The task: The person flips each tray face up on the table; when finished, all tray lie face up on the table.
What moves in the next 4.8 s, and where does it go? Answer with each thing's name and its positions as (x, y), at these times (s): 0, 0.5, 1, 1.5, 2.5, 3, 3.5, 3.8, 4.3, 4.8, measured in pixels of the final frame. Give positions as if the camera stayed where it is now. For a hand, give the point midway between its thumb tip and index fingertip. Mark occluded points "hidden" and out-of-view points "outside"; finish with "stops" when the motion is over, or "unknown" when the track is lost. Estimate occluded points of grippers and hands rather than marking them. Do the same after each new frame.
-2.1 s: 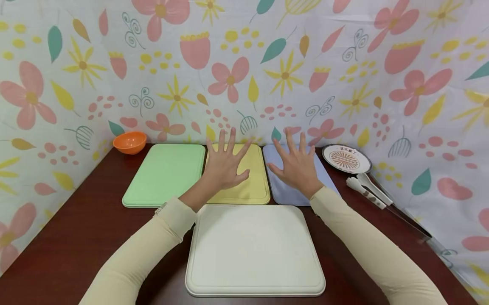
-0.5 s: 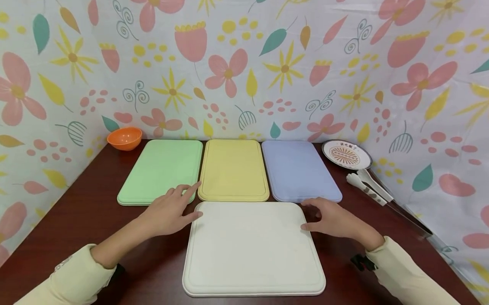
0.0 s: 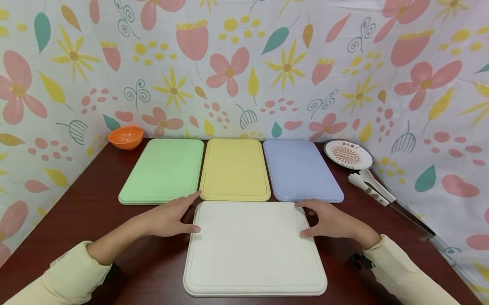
white tray: (254, 246) (254, 246) (254, 246) (253, 246) (253, 244) (253, 243) (251, 241) (251, 238) (251, 228) (251, 217)
left hand: (208, 209) (207, 218) (209, 218) (208, 218) (210, 211) (209, 207) (207, 206) (205, 204) (204, 195) (202, 185)
right hand: (305, 218) (304, 219) (303, 220) (303, 220) (302, 219) (302, 216) (304, 211) (306, 209) (313, 199) (318, 189)

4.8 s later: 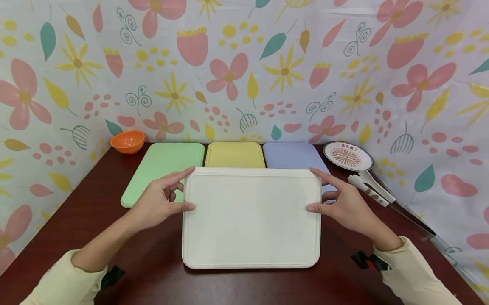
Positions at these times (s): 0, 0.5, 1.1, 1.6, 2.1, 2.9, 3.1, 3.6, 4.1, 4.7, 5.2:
white tray: (251, 218) (253, 210) (252, 208) (252, 206) (254, 204) (255, 201) stops
right hand: (317, 190) (322, 184) (323, 182) (325, 181) (325, 183) (331, 180) stops

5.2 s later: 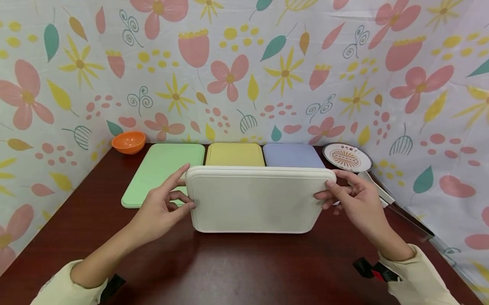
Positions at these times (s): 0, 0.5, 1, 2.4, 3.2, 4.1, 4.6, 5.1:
white tray: (258, 201) (258, 201) (259, 200) (258, 189) (257, 191) (255, 175) (257, 177) (256, 184)
left hand: (202, 186) (201, 185) (200, 185) (197, 185) (200, 199) (202, 191) (203, 194) (206, 199)
right hand: (334, 178) (333, 178) (333, 178) (338, 189) (339, 198) (336, 186) (330, 193) (329, 199)

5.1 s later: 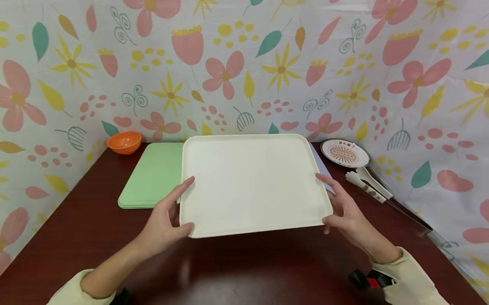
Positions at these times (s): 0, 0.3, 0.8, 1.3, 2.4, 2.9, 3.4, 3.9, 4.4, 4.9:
white tray: (253, 182) (253, 186) (250, 194) (256, 203) (255, 228) (254, 242) (257, 246) stops
left hand: (202, 199) (201, 197) (196, 186) (201, 189) (205, 212) (205, 227) (205, 231) stops
right hand: (326, 196) (324, 196) (317, 197) (321, 194) (315, 208) (312, 221) (313, 226) stops

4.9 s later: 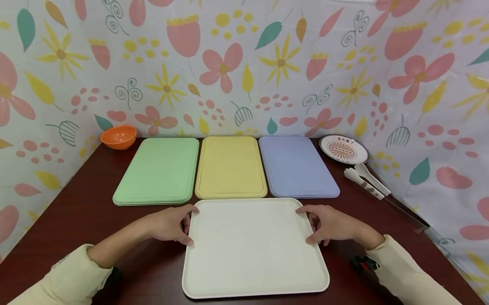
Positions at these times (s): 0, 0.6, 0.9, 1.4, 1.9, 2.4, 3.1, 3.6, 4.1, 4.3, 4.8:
left hand: (204, 230) (204, 232) (206, 222) (232, 200) (264, 175) (278, 153) (278, 143) stops
right hand: (309, 226) (310, 228) (312, 218) (322, 198) (327, 186) (332, 186) (334, 186) (334, 190) (335, 193) stops

